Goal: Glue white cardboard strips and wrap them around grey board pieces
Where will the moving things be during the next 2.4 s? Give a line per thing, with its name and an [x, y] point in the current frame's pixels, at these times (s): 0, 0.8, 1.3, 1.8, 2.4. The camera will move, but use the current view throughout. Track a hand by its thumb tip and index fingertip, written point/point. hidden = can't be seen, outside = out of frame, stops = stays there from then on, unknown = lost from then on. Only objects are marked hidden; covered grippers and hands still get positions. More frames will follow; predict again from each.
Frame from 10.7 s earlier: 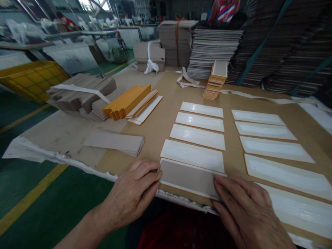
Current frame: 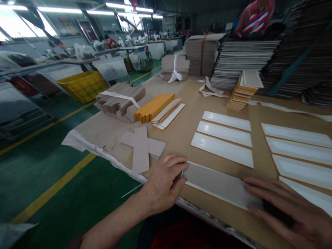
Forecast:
left hand: [184, 179]/[193, 169] [183, 176]/[191, 170] [184, 176]/[191, 170] [183, 176]/[191, 170] [209, 222]/[204, 176]
right hand: [255, 208]/[245, 189] [254, 206]/[242, 188] [255, 207]/[241, 188] [251, 209]/[239, 188] [229, 219]/[228, 191]

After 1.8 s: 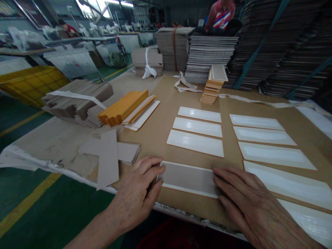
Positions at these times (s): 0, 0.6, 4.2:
grey board piece: [189, 178] [193, 179] [232, 48]
white glued cardboard strip: [189, 180] [193, 180] [232, 50]
grey board piece: [108, 158] [108, 158] [178, 158]
left hand: [158, 180]/[167, 171] [187, 221]/[181, 175] [177, 182]/[168, 165]
right hand: [223, 198]/[212, 180] [205, 212]/[203, 185] unknown

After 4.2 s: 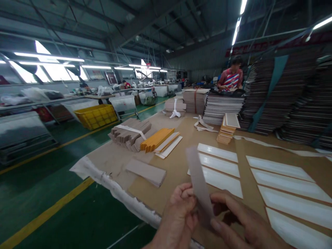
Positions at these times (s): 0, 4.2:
grey board piece: [200, 185] [214, 222]
white glued cardboard strip: [219, 181] [214, 224]
left hand: [200, 199]/[192, 188] [189, 216]/[193, 200]

